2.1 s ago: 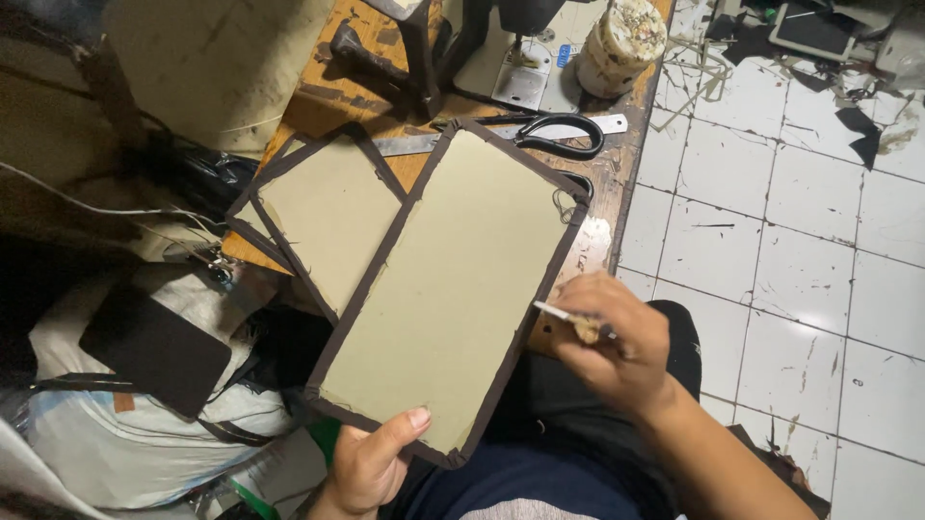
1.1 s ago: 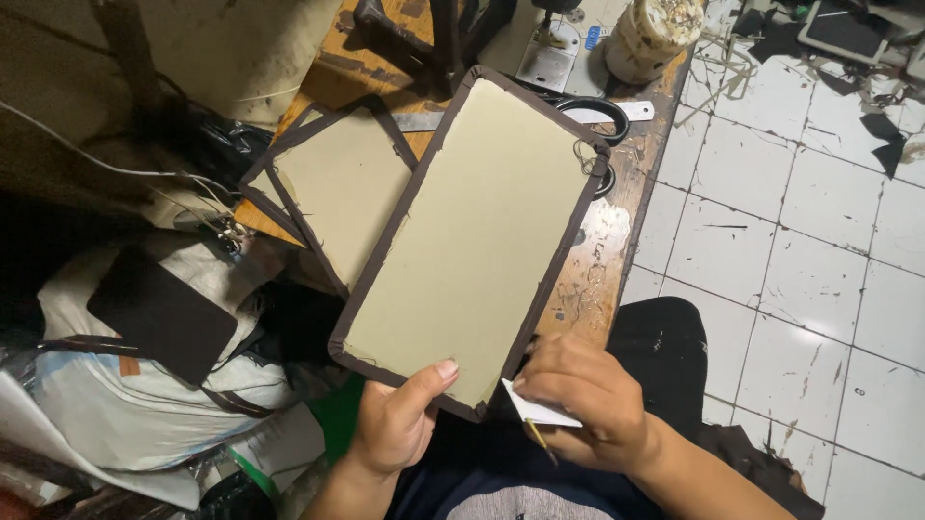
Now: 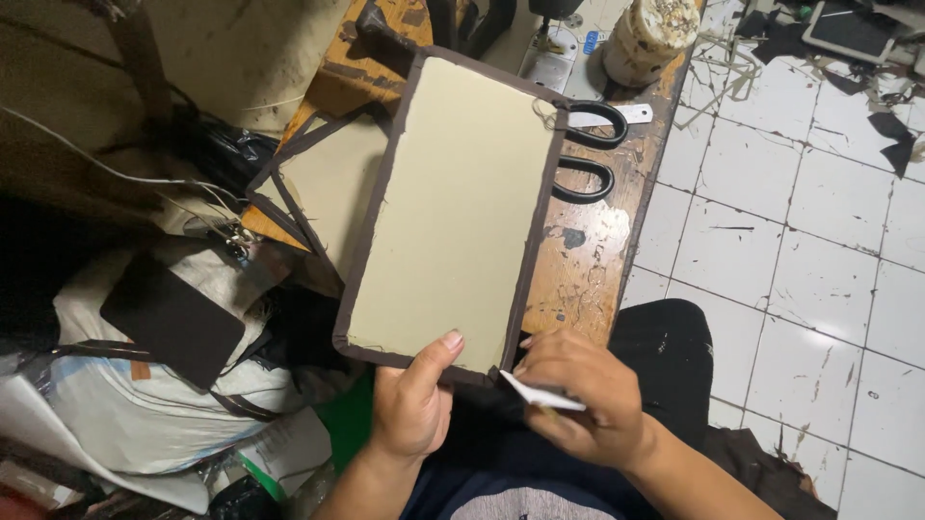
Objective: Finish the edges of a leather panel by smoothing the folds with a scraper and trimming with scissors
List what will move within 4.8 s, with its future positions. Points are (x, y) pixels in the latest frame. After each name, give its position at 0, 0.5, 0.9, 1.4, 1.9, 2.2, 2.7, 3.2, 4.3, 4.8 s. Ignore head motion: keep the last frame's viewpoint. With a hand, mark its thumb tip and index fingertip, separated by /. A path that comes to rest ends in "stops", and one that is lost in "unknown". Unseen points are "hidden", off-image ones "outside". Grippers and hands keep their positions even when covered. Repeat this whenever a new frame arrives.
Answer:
beige rectangular panel with dark brown folded edges: (454, 212) (446, 226) (416, 273) (392, 260) (386, 256) (387, 259) (380, 252) (376, 245) (371, 229) (368, 217)
small white scraper card with thin stick: (541, 394) (582, 319) (606, 305) (616, 312) (618, 320) (619, 322) (611, 320) (604, 329) (576, 335) (563, 370)
left hand: (454, 337)/(430, 284) (431, 349)/(463, 314) (431, 359)/(431, 318) (427, 354)/(417, 307) (438, 357)/(418, 305) (444, 357)/(423, 304) (448, 353)/(427, 306) (457, 349)/(435, 300) (465, 328)/(435, 281) (473, 314)/(440, 270)
right hand: (528, 399)/(523, 380) (561, 326)/(569, 325) (585, 313)/(582, 307) (584, 313)/(592, 308) (581, 314)/(597, 311) (581, 314)/(598, 314) (577, 315)/(593, 309) (570, 321)/(586, 312) (549, 343)/(556, 332) (537, 361)/(546, 351)

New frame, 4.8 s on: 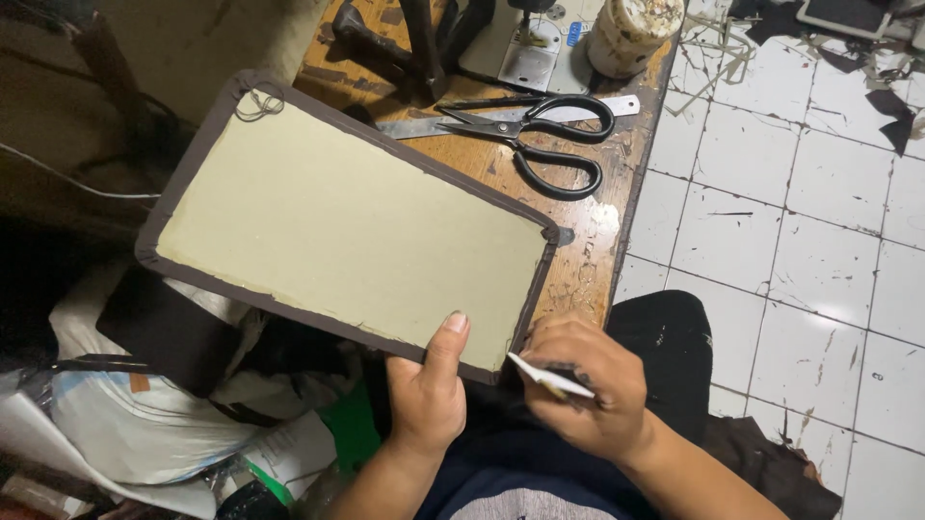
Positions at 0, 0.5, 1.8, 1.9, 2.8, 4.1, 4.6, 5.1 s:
beige rectangular panel with dark brown folded edges: (348, 228) (343, 228) (346, 311) (348, 312) (340, 335) (393, 330) (467, 303) (450, 286)
small white scraper card with thin stick: (549, 378) (555, 372) (604, 308) (597, 316) (591, 324) (586, 290) (631, 232) (637, 232)
left hand: (459, 322)/(424, 278) (458, 316)/(421, 276) (435, 352)/(448, 335) (436, 351)/(438, 319) (452, 349)/(461, 324) (506, 356)/(486, 309) (419, 408)/(397, 349) (413, 397)/(390, 361)
right hand: (522, 369)/(531, 359) (524, 367)/(532, 357) (569, 311)/(582, 303) (564, 316)/(572, 307) (555, 316)/(572, 311) (559, 296)/(566, 288) (600, 241)/(613, 236) (605, 239)/(611, 235)

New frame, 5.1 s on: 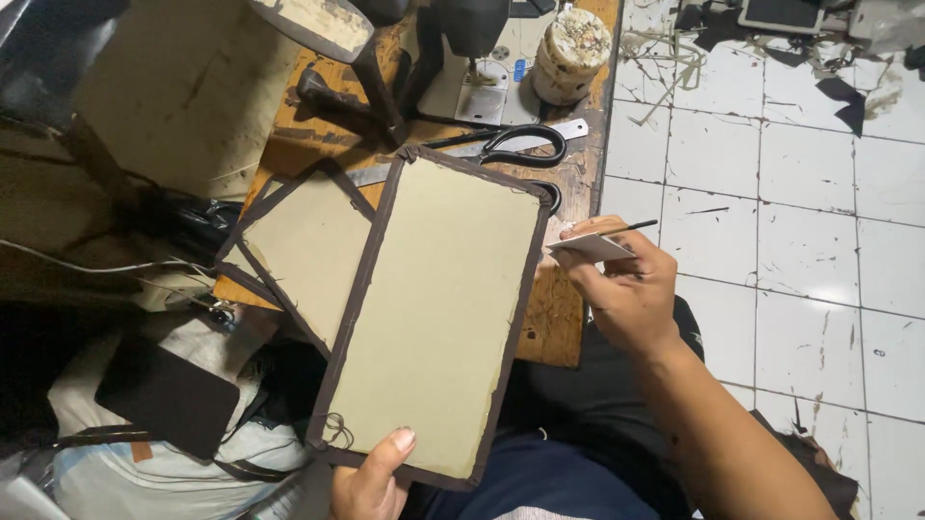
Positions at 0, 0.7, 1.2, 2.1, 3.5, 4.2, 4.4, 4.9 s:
beige rectangular panel with dark brown folded edges: (431, 318) (433, 318) (435, 310) (428, 283) (400, 257) (394, 254) (388, 261) (403, 317)
small white scraper card with thin stick: (593, 247) (583, 255) (571, 295) (531, 381) (536, 387) (531, 380) (540, 363) (574, 338)
left hand: (404, 431)/(380, 397) (408, 450)/(407, 457) (405, 427)/(364, 370) (411, 403)/(381, 348) (410, 370)/(378, 322) (414, 366)/(385, 329) (430, 370)/(397, 335) (427, 402)/(430, 357)
right hand: (564, 257)/(570, 253) (553, 257)/(560, 254) (537, 298)/(548, 293) (506, 384)/(507, 372) (508, 390)/(512, 378) (501, 382)/(506, 375) (514, 380)/(520, 375) (552, 353)/(556, 351)

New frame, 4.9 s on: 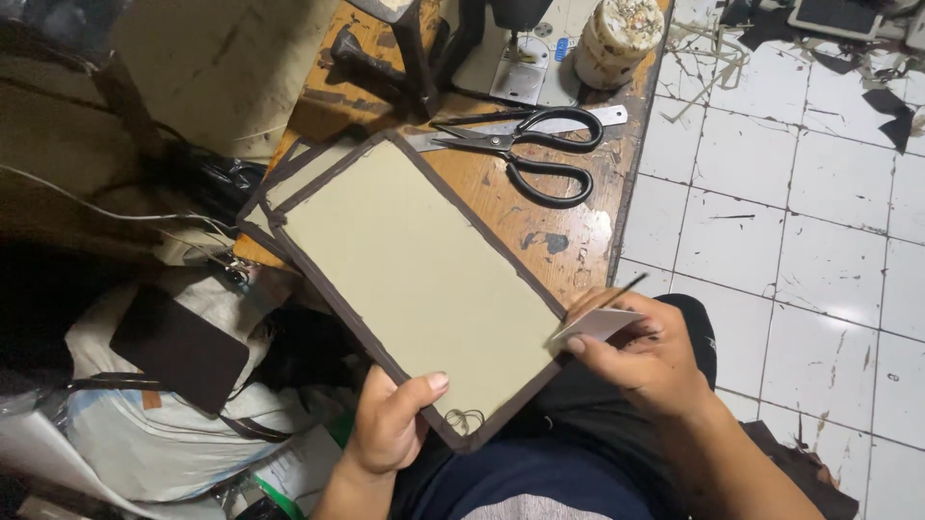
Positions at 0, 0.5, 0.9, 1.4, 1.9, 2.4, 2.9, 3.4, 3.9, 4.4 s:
beige rectangular panel with dark brown folded edges: (421, 292) (382, 275) (374, 270) (369, 266) (364, 258) (357, 253) (345, 257) (370, 311) (351, 318) (307, 333)
small white scraper card with thin stick: (596, 326) (601, 320) (580, 341) (583, 321) (544, 380) (554, 359) (569, 356) (595, 313) (603, 302) (525, 255)
left hand: (438, 378)/(444, 334) (428, 371)/(419, 317) (431, 370)/(414, 312) (439, 364)/(424, 315) (443, 348)/(431, 303) (450, 336)/(432, 291) (447, 330)/(425, 290) (444, 378)/(491, 377) (445, 355)/(459, 331) (402, 353)/(381, 313)
right hand: (571, 340)/(575, 339) (566, 319)/(578, 313) (555, 339)/(563, 327) (549, 319)/(563, 316) (519, 380)/(524, 367) (524, 357)/(531, 350) (536, 359)/(543, 352) (566, 325)/(570, 319) (573, 314)/(591, 300) (547, 190)/(559, 153)

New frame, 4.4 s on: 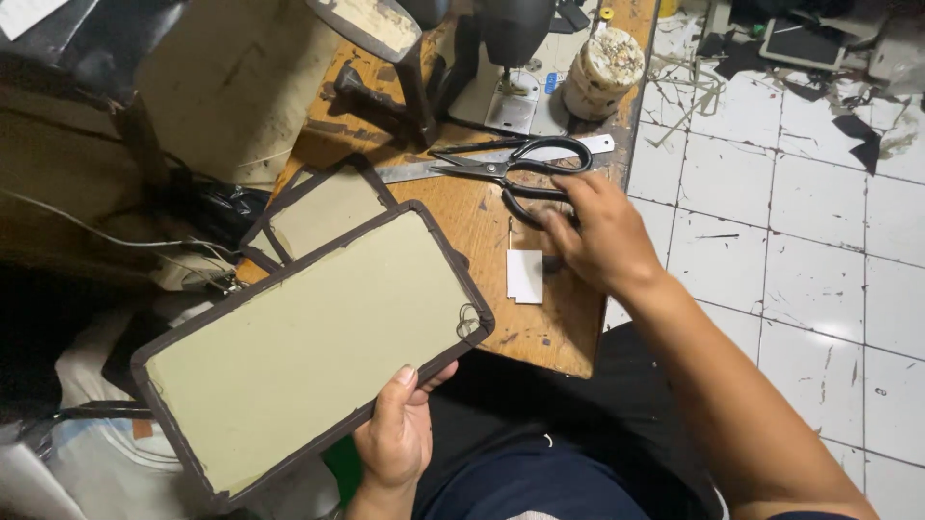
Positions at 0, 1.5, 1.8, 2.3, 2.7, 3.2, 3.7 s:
beige rectangular panel with dark brown folded edges: (314, 352) (297, 357) (307, 354) (290, 354) (248, 375) (247, 361) (251, 364)
black-handled scissors: (506, 172) (565, 377) (563, 379) (584, 413) (699, 280) (614, 191) (556, 164)
left hand: (407, 372)/(385, 332) (431, 375)/(455, 354) (435, 375)/(438, 336) (421, 362)/(427, 330) (411, 365)/(436, 347) (393, 367)/(391, 341) (384, 366)/(364, 330)
right hand: (544, 213)/(555, 178) (624, 394)/(547, 441) (614, 394)/(541, 445) (587, 460)/(544, 431) (669, 294)/(664, 284) (619, 217)/(631, 199) (529, 271)/(531, 239)

